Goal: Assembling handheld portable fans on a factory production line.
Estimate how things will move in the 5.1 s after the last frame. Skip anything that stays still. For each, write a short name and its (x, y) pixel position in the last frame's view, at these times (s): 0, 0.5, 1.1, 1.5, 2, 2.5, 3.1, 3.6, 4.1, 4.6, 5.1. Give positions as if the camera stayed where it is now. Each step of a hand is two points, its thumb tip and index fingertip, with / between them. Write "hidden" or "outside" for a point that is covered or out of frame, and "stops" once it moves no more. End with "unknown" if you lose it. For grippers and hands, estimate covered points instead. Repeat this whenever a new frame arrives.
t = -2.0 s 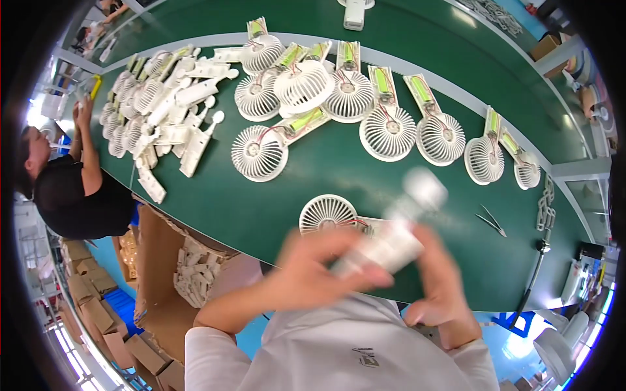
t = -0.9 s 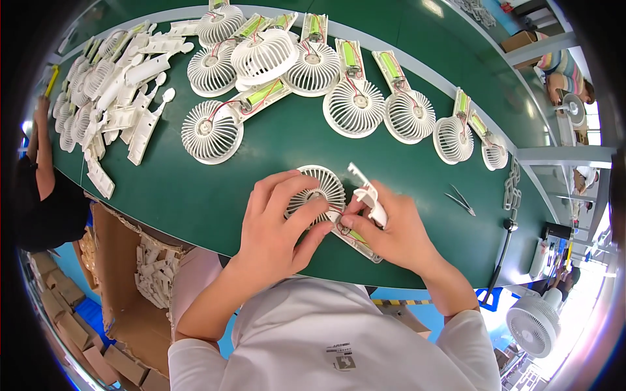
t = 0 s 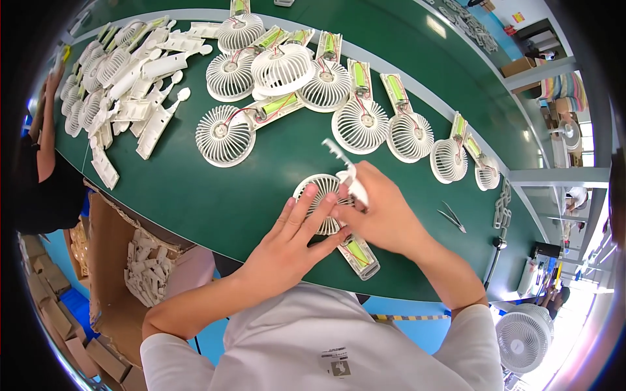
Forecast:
white handheld fan body: (331, 214) (336, 225) (334, 223) (337, 225) (336, 226) (336, 226) (338, 225) (336, 224) (334, 222) (332, 244) (350, 227)
white plastic handle cover: (352, 182) (334, 207) (331, 179) (372, 247) (362, 246) (369, 246) (359, 247) (349, 244) (345, 243) (349, 253) (364, 241)
left hand: (311, 246)/(343, 232) (316, 242)/(345, 238) (305, 238)/(341, 235) (324, 255)/(353, 237) (328, 257)/(349, 238) (337, 257)/(349, 241) (317, 273)/(324, 247) (328, 250)/(343, 230) (320, 246)/(339, 228) (320, 265)/(312, 207) (340, 211)/(349, 179)
right hand: (336, 210)/(346, 190) (346, 200)/(335, 185) (342, 212)/(352, 182) (362, 260)/(356, 225) (351, 271)/(346, 230) (358, 260)/(347, 225) (357, 267)/(364, 220) (347, 263)/(360, 233) (343, 257)/(356, 234) (338, 268)/(354, 239) (413, 233)/(422, 214)

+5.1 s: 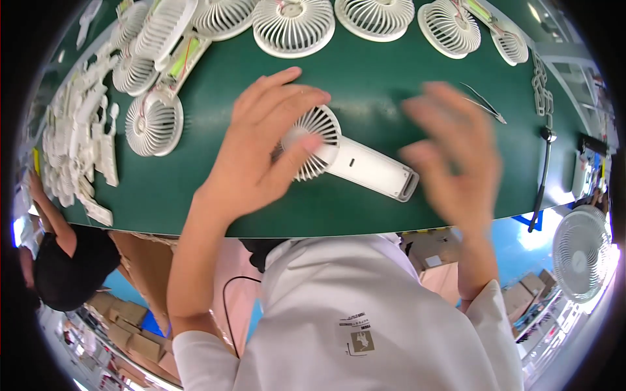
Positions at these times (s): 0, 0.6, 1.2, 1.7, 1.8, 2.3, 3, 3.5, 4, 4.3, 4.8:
white handheld fan body: (335, 154) (348, 152) (344, 146) (335, 154) (340, 155) (264, 83) outside outside stops
white plastic handle cover: (366, 167) (372, 168) (373, 174) (370, 166) (375, 168) (347, 93) outside outside stops
mallet with yellow and black head: (543, 170) (550, 176) (397, 164) (527, 145) (531, 145) (530, 162) stops
white handheld fan body: (128, 23) (128, 23) (128, 23) (128, 23) (128, 23) (128, 23) (128, 23) (128, 23) (151, 19) (117, 50) (266, 138)
left hand: (319, 136)/(315, 90) (319, 111)/(339, 98) (320, 113)/(338, 96) (333, 194)/(331, 103) (335, 187)/(338, 108) (288, 132)/(131, 138) outside outside outside/(130, 27) (119, 23)/(107, 47) (292, 181)/(287, 113)
right hand: (439, 139)/(444, 110) (546, 164)/(550, 151) (409, 180)/(379, 153) (524, 153)/(528, 144) (522, 143)/(535, 128) (364, 132)/(359, 66) (346, 133)/(350, 61) (320, 160)/(315, 134) (319, 159)/(315, 142) (312, 157)/(306, 138) (483, 67)/(491, 53)

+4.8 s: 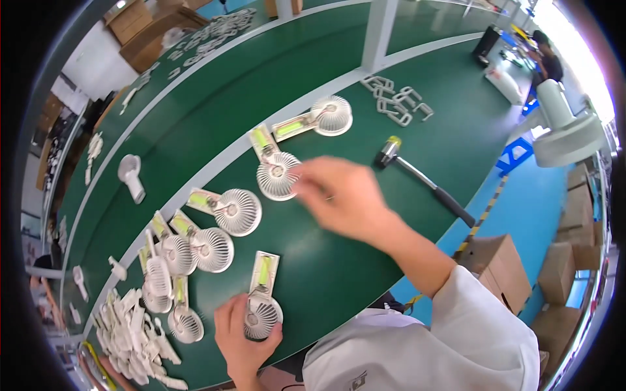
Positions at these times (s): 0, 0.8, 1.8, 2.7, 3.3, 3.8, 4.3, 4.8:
white handheld fan body: (261, 303) (309, 266) (303, 279) (297, 296) (285, 293) (265, 299) stops
gray plastic U-shaped bracket: hidden hidden (286, 257) (322, 269) (319, 268) (307, 272) stops
left hand: (271, 327)/(242, 299) (125, 249)/(111, 253) (284, 299)/(251, 284) (279, 306)/(258, 283) (280, 307)/(259, 284) (215, 321)/(184, 309) (166, 337)/(146, 329) (147, 315)/(139, 307)
right hand: (301, 196)/(299, 180) (438, 131)/(436, 114) (304, 236)/(291, 256) (347, 275)/(320, 259) (334, 287)/(307, 268) (296, 260)/(310, 246) (289, 251)/(317, 240) (286, 243)/(313, 233)

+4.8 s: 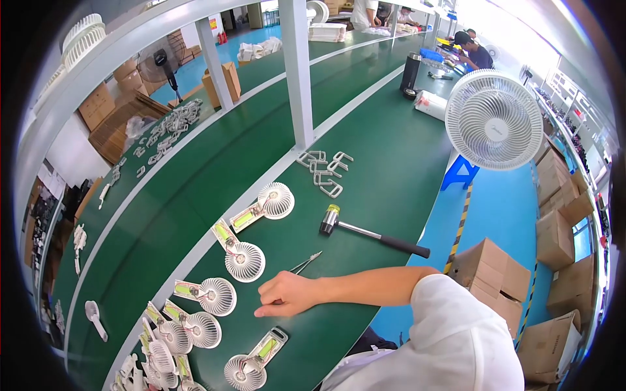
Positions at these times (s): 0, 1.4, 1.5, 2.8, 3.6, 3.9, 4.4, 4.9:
white handheld fan body: (252, 365) (252, 365) (252, 365) (256, 364) (260, 359) (260, 357) (262, 356) (266, 356)
gray plastic U-shaped bracket: (279, 335) (279, 335) (279, 335) hidden (304, 358) (307, 358) (307, 358) (312, 369)
white plastic handle cover: hidden outside outside (264, 333) (263, 340) (267, 343) (239, 335) (243, 356)
left hand: outside/(150, 388) outside outside (267, 369)/(247, 369) (266, 366)/(251, 363) (270, 373)/(261, 357) (273, 376)/(273, 356) (276, 370)/(275, 359)
right hand: (261, 317)/(282, 304) (273, 316)/(291, 313) (277, 310)/(295, 311) (268, 348)/(265, 341) (270, 359)/(270, 351) (275, 355)/(271, 350) (253, 358)/(245, 341) (246, 349)/(233, 354)

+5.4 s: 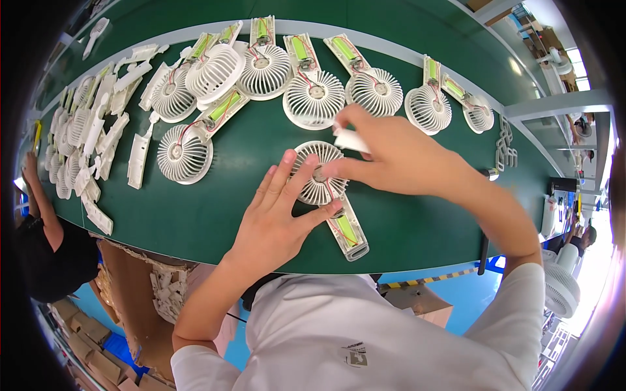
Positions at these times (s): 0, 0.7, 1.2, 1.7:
white plastic handle cover: (352, 142) (316, 161) (307, 142) (366, 197)
left hand: (309, 214)/(337, 205) (306, 218)/(336, 208) (305, 219)/(335, 206) (324, 224)/(342, 195)
right hand: (338, 172)/(343, 137) (329, 164)/(314, 151) (330, 186)/(332, 154) (360, 220)/(342, 179)

